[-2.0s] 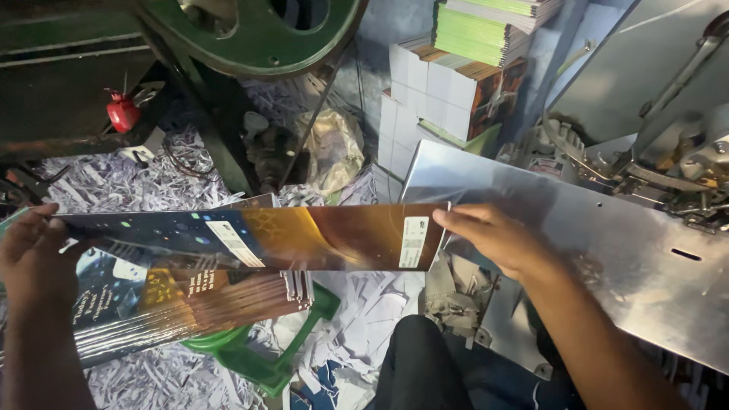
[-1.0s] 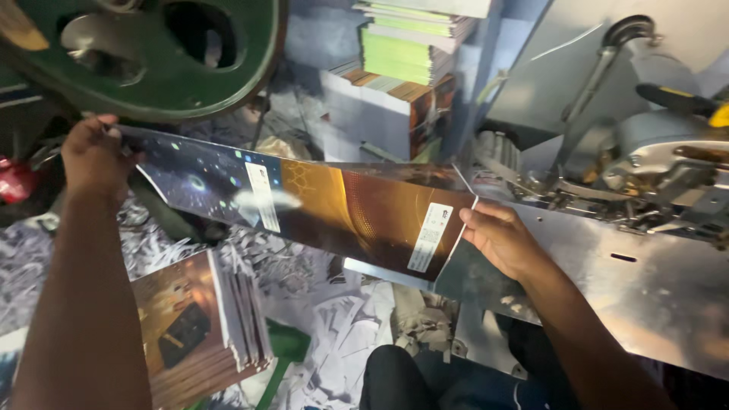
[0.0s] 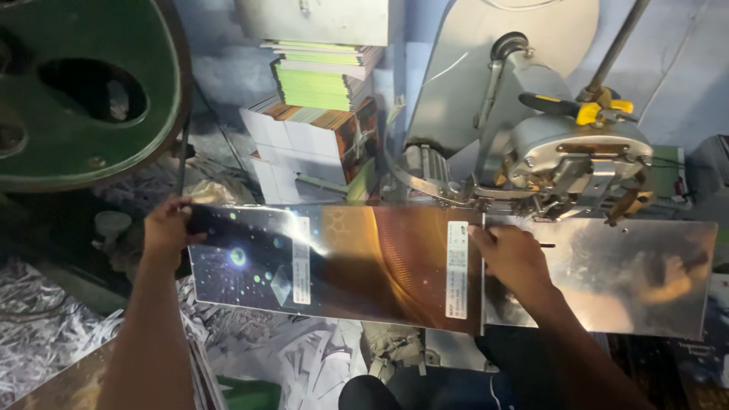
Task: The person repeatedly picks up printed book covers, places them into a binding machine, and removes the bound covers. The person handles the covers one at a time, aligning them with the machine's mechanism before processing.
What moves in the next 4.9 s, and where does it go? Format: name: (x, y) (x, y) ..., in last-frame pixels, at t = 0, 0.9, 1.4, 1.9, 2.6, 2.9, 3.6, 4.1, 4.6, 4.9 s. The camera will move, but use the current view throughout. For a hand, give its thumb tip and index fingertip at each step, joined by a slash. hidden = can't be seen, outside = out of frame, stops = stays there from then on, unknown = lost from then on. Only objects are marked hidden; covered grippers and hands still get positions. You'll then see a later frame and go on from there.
blue and brown printed book cover: (323, 263) (378, 257) (391, 255) (396, 257) (439, 260) (449, 259) (491, 262) (511, 265) (554, 267) (564, 266)
left hand: (192, 211)/(194, 202) (240, 205)/(241, 194) (251, 202)/(251, 188) (255, 205)/(258, 193) (297, 205)/(298, 196) (305, 204)/(307, 193) (344, 210)/(342, 196) (360, 214)/(351, 209) (392, 228)/(398, 216) (403, 236)/(410, 220)
right hand: (471, 229)/(479, 250) (536, 229)/(546, 238) (548, 233)/(551, 206) (555, 239)/(556, 206) (601, 240)/(601, 208) (611, 237)/(611, 206) (657, 237)/(663, 211) (599, 235)/(607, 208) (603, 236)/(601, 205) (585, 230)/(593, 204)

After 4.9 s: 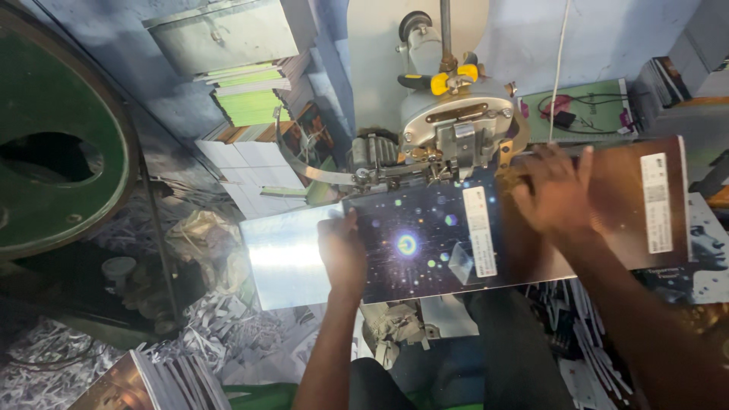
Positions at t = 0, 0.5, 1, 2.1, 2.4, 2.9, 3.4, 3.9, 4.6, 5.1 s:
blue and brown printed book cover: (502, 225) (548, 219) (576, 217) (615, 210) (652, 209) outside outside outside (685, 307) (685, 307)
left hand: (349, 228)/(353, 212) (396, 229)/(397, 204) (416, 228)/(420, 200) (453, 238)/(450, 203) (456, 242)/(453, 203) (458, 246)/(454, 204) (459, 247)/(457, 205) (464, 245)/(460, 206) (450, 246)/(452, 222) (372, 245)/(351, 225)
right hand: (519, 187)/(524, 159) (498, 194)/(501, 172) (485, 197)/(486, 167) (610, 193)/(590, 147) (659, 192)/(649, 160) outside outside (637, 312)/(627, 293) (664, 243)/(662, 222) (540, 228)/(535, 204)

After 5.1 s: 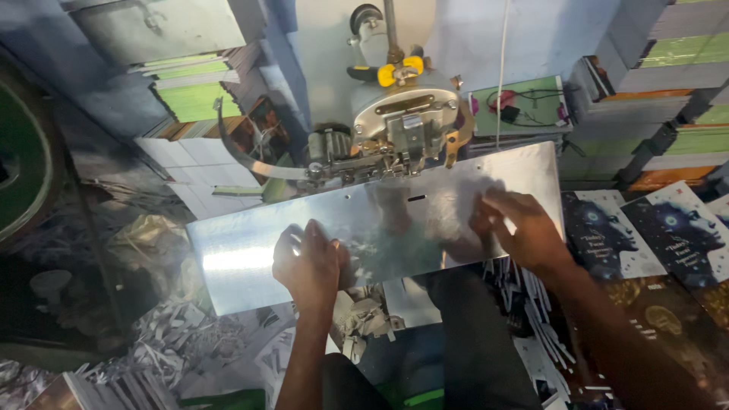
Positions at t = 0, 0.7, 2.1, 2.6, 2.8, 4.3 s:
left hand: (333, 243)/(311, 223) (308, 259)/(299, 238) (188, 384)/(147, 364) outside outside (140, 407)/(136, 395)
right hand: (494, 218)/(488, 195) (352, 245)/(333, 223) (276, 230)/(269, 204) (276, 231)/(268, 205) (276, 230)/(268, 203) (226, 389)/(221, 365)

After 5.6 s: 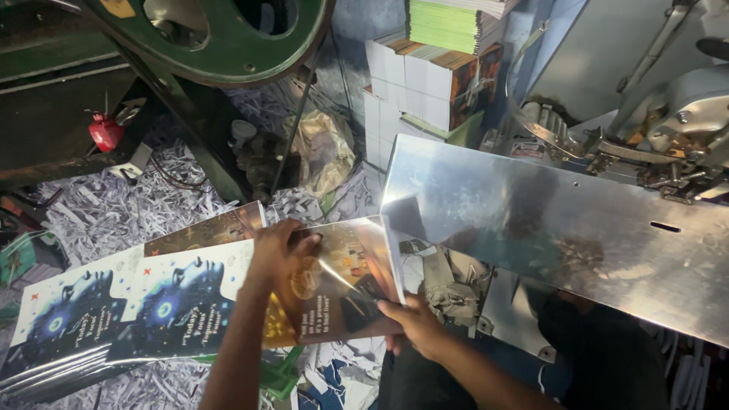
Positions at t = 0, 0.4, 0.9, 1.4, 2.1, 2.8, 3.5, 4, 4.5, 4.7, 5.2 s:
blue and brown printed book cover: (256, 294) (295, 288) (316, 266) (312, 239) (286, 250) (305, 144) (385, 164) (436, 182) (475, 197) (488, 200) (510, 206)
left hand: (314, 238)/(301, 232) (237, 235)/(218, 232) (159, 254)/(166, 258) (124, 247)/(128, 232) (80, 213)/(78, 206) (120, 81)/(115, 68) (264, 104)/(271, 92) (313, 131)/(317, 120) (338, 135)/(343, 122) (344, 135)/(349, 121) (363, 139)/(368, 125)
right hand: (383, 305)/(379, 311) (433, 311)/(426, 321) (460, 299)/(450, 314) (476, 257)/(458, 256) (500, 259)/(496, 266) (496, 204)/(488, 204) (537, 192)/(538, 193) (594, 205)/(601, 231) (646, 218)/(657, 243) (657, 228)/(700, 234) (690, 240)/(709, 203)

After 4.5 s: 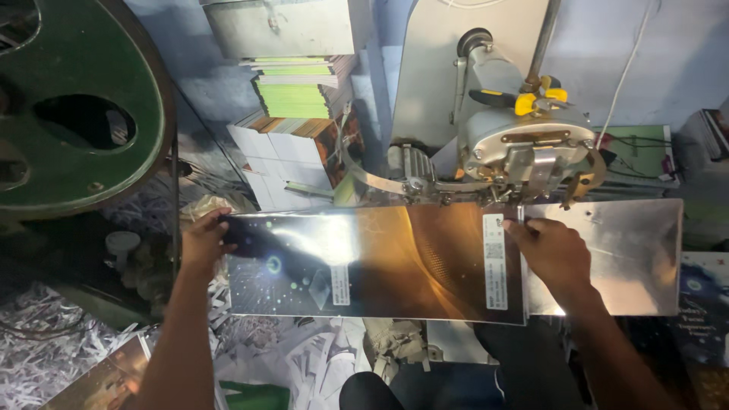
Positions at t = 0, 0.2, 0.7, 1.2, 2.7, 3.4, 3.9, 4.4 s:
blue and brown printed book cover: (358, 262) (367, 260) (383, 261) (388, 258) (478, 255) (539, 257) (559, 256) (615, 255)
left hand: (225, 226)/(227, 212) (232, 224)/(233, 209) (252, 223)/(253, 208) (252, 224)/(248, 208) (335, 223)/(328, 206) (379, 231)/(386, 225) (403, 229)/(407, 229) (437, 240)/(444, 221)
right hand: (503, 223)/(521, 239) (515, 229)/(545, 222) (538, 232)/(538, 198) (541, 227)/(540, 194) (647, 222)/(656, 199) (544, 229)/(556, 201) (524, 227)/(528, 194) (550, 225)/(557, 198)

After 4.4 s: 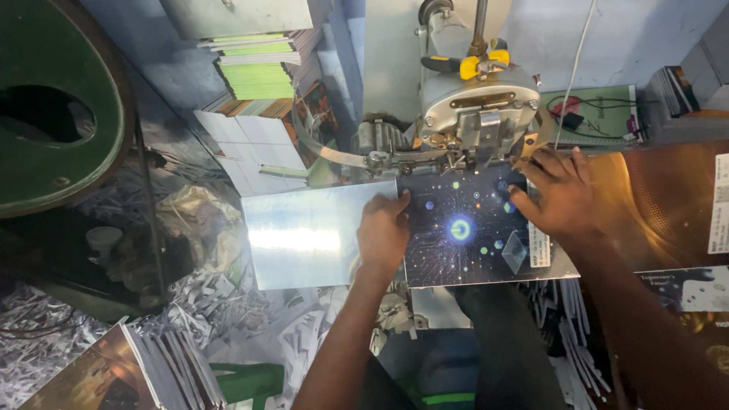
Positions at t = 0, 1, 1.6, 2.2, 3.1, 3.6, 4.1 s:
blue and brown printed book cover: (572, 216) (620, 215) (620, 212) outside outside (706, 290) (687, 299)
left hand: (402, 215)/(408, 195) (443, 225)/(453, 195) (442, 231)/(452, 196) (448, 235)/(453, 195) (450, 236)/(454, 197) (445, 240)/(449, 202) (408, 228)/(405, 208)
right hand: (512, 192)/(518, 164) (518, 197)/(522, 166) (607, 198)/(592, 151) outside outside (649, 269)/(670, 244) (620, 237)/(630, 209)

